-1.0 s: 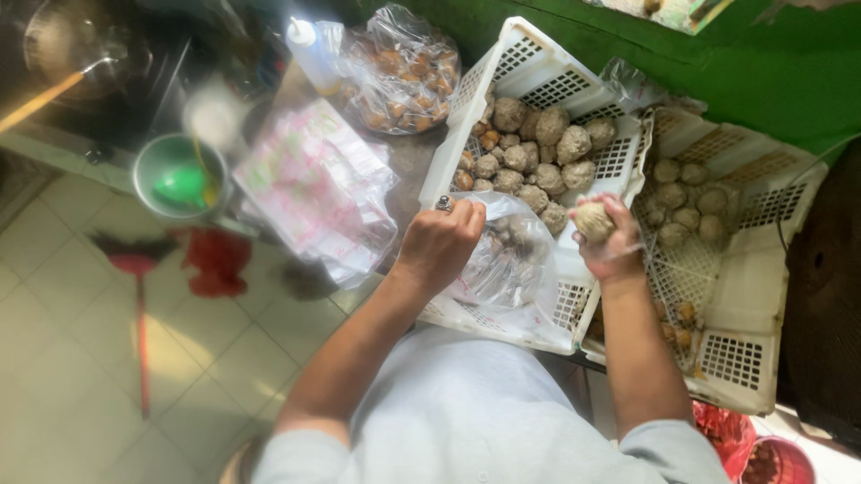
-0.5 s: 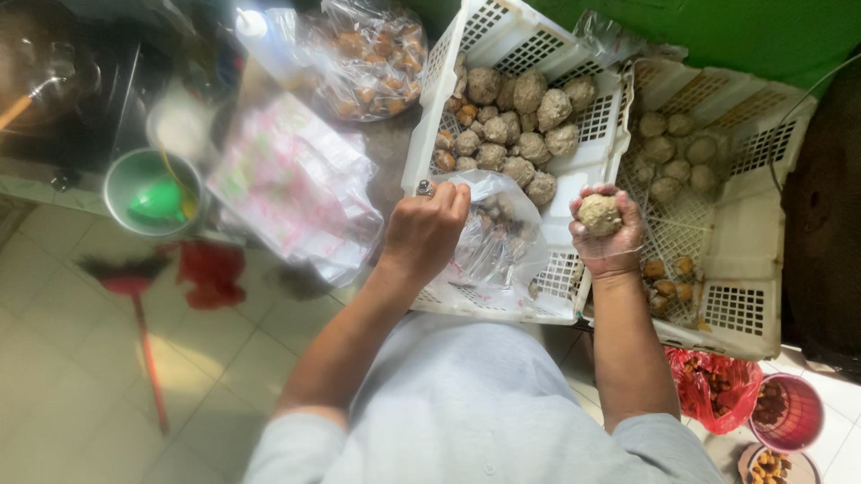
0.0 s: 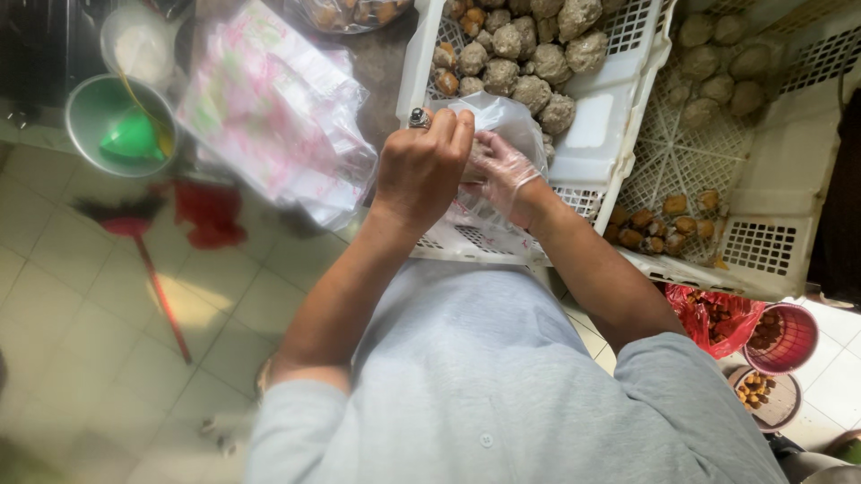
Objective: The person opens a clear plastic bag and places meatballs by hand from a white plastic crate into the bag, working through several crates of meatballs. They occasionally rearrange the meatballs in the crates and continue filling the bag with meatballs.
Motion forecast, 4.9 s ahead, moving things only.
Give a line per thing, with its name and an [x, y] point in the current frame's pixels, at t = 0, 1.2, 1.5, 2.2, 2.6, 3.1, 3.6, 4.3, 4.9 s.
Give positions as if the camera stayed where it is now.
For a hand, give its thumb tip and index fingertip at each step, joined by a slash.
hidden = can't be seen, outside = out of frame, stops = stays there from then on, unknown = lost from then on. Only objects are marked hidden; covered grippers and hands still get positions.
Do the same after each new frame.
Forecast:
clear plastic bag: [490, 168] [510, 165] [503, 163] [502, 171] [494, 167] [487, 138] [497, 138] [484, 153] [506, 142]
large meatball: [579, 16] [609, 27] [474, 157] hidden hidden hidden hidden hidden hidden
large meatball: [587, 52] [587, 52] [587, 52] [586, 44] [534, 152] hidden hidden hidden hidden
large meatball: [546, 4] [546, 4] [546, 4] [546, 4] [546, 4] [546, 4] outside [496, 172] hidden
right hand: [471, 152]/[468, 135] [606, 27]/outside [457, 159]/[444, 139] [581, 63]/[571, 44] [539, 161]/[515, 140] [535, 34]/[536, 43] [523, 4]/outside [492, 144]/[468, 140] [598, 15]/outside

